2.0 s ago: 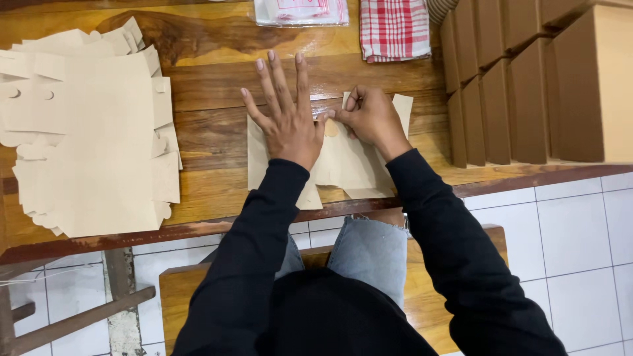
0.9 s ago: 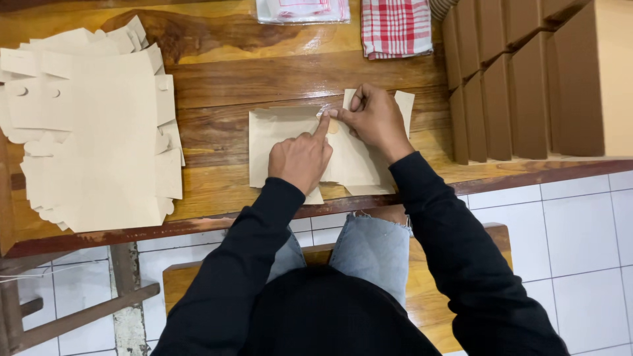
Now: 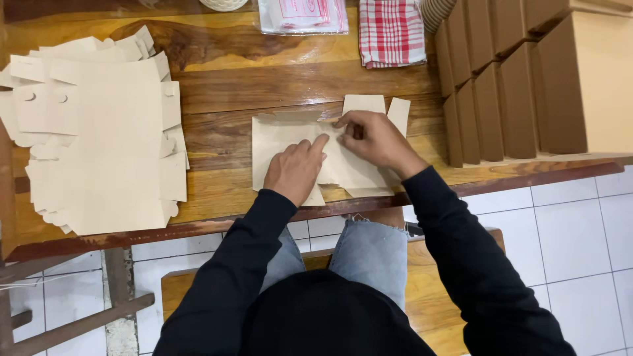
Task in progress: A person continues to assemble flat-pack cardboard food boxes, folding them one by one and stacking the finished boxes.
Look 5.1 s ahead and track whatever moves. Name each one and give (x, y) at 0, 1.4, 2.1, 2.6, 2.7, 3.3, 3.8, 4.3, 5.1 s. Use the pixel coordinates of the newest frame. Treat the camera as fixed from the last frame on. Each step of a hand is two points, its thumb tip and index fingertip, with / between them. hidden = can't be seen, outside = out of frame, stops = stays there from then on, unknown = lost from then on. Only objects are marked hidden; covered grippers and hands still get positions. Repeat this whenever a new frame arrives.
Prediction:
kraft cardboard food box blank: (328, 154) (317, 159) stops
left hand: (324, 155)/(321, 144) (331, 152)/(339, 127) (338, 149)/(345, 117) (338, 144)/(343, 117) (340, 144)/(338, 115) (340, 147)/(330, 118) (337, 160)/(331, 147) (349, 164)/(364, 133) (360, 151)/(375, 121)
right hand: (344, 140)/(338, 128) (365, 154)/(353, 143) (350, 117)/(366, 118) (352, 116)/(368, 115) (360, 115)/(376, 113) (367, 113)/(384, 111) (384, 135)/(389, 115) (387, 137)/(391, 115) (385, 118)/(395, 121)

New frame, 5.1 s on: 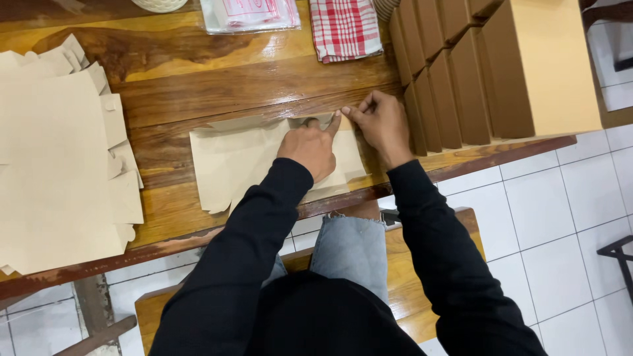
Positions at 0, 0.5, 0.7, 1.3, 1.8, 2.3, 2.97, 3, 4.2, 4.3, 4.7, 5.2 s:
kraft cardboard food box blank: (277, 161) (276, 162) (278, 162) (278, 161) (281, 160) (280, 159) (264, 160) (264, 161) (268, 157) (269, 150) (265, 137) (267, 138)
left hand: (324, 150)/(337, 118) (325, 151)/(334, 116) (326, 151)/(333, 118) (318, 160)/(319, 151) (280, 164)/(299, 152) (250, 173)/(270, 163) (277, 200)/(264, 173) (277, 201)/(264, 175) (293, 195)/(271, 170) (291, 188)/(271, 162) (295, 180)/(270, 150) (301, 202)/(270, 151)
right hand: (346, 114)/(356, 116) (352, 112)/(364, 113) (352, 112)/(364, 112) (354, 120)/(370, 116) (351, 125)/(364, 121) (367, 120)/(374, 124) (373, 116)/(375, 124) (373, 116)/(375, 125) (364, 119)/(369, 128) stops

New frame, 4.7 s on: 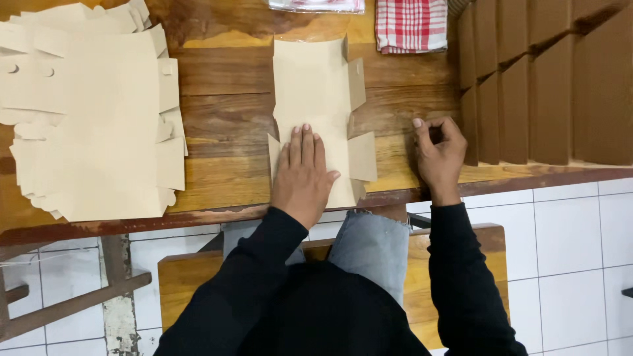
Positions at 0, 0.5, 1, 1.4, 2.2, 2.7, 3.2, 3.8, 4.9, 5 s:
kraft cardboard food box blank: (315, 124) (316, 125) (318, 129) (317, 132) (322, 139) stops
left hand: (338, 172)/(316, 138) (340, 195)/(317, 139) (339, 63)/(339, 21) (333, 84)/(341, 32) (344, 68)/(346, 66) (342, 73)/(342, 61) (348, 66)/(349, 57) (344, 67)/(348, 60) stops
right hand: (417, 118)/(422, 127) (418, 121)/(423, 131) (421, 121)/(426, 134) (421, 121)/(426, 134) (376, 72)/(380, 73) (362, 64)/(367, 65) (362, 65)/(371, 59) (364, 65)/(378, 52) (364, 65)/(366, 57) (364, 64)/(367, 55)

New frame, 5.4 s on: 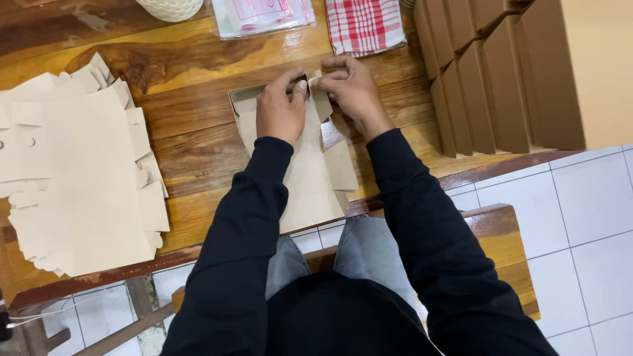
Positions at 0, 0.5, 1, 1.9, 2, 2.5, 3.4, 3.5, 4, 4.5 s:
kraft cardboard food box blank: (298, 155) (295, 155) (295, 153) (294, 153) (294, 153) (293, 152) (286, 153) stops
left hand: (301, 84)/(305, 70) (304, 84)/(305, 69) (306, 83)/(306, 69) (305, 84)/(305, 68) (305, 84)/(305, 68) (305, 89)/(305, 71) (310, 104)/(270, 61) (308, 127)/(285, 81) (315, 191)/(300, 150) (314, 192)/(297, 150)
right hand: (312, 83)/(322, 66) (316, 86)/(319, 68) (317, 77)/(326, 70) (313, 78)/(326, 71) (312, 79)/(324, 71) (310, 83)/(324, 71) (322, 74)/(330, 67) (337, 66)/(339, 58) (344, 65)/(341, 60) (313, 65)/(320, 60)

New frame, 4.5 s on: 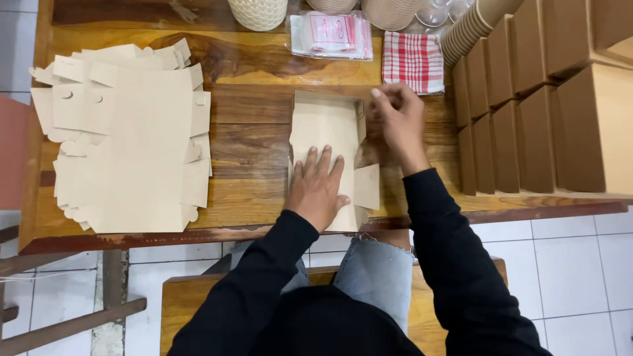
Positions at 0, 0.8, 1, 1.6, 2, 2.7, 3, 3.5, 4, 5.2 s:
left hand: (347, 199)/(339, 160) (281, 114)/(268, 81) (276, 110)/(264, 84) (286, 101)/(253, 78) (289, 100)/(252, 81) (293, 96)/(298, 90) (295, 99)/(291, 90) (285, 94)/(291, 63) (282, 99)/(289, 61) (268, 195)/(279, 179)
right hand: (372, 90)/(378, 88) (299, 104)/(308, 98) (298, 104)/(307, 97) (298, 104)/(306, 97) (297, 103)/(306, 96) (304, 104)/(313, 101) (342, 84)/(353, 83) (376, 109)/(370, 87) (379, 106)/(368, 84) (383, 191)/(377, 183)

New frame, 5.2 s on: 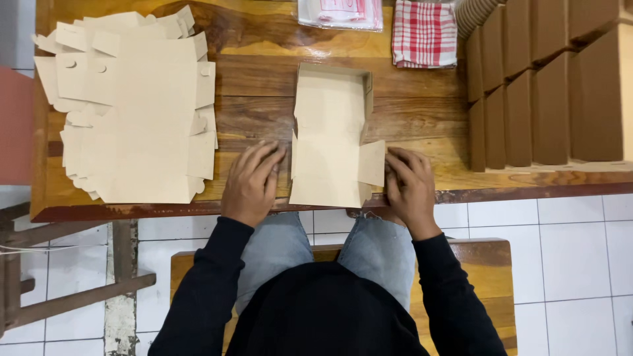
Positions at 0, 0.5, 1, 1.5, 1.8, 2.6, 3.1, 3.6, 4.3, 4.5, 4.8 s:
kraft cardboard food box blank: (330, 136) (330, 136) (330, 134) (331, 134) (331, 134) (331, 133) (333, 131) (334, 129) (335, 115) (336, 107) (337, 107)
left hand: (273, 168)/(284, 151) (276, 179)/(297, 161) (270, 160)/(281, 144) (312, 227)/(303, 159) (303, 217)/(302, 153) (302, 208)/(309, 149) (304, 196)/(311, 145) (313, 175)/(313, 131) (304, 116)/(303, 106) (273, 100)/(298, 99) (316, 151)/(306, 104)
right hand: (389, 166)/(383, 157) (372, 176)/(357, 164) (381, 164)/(371, 157) (371, 184)/(367, 160) (375, 170)/(363, 154) (366, 156)/(360, 142) (357, 183)/(358, 140) (360, 169)/(363, 129) (369, 133)/(368, 112) (370, 121)/(368, 108) (369, 120)/(368, 109)

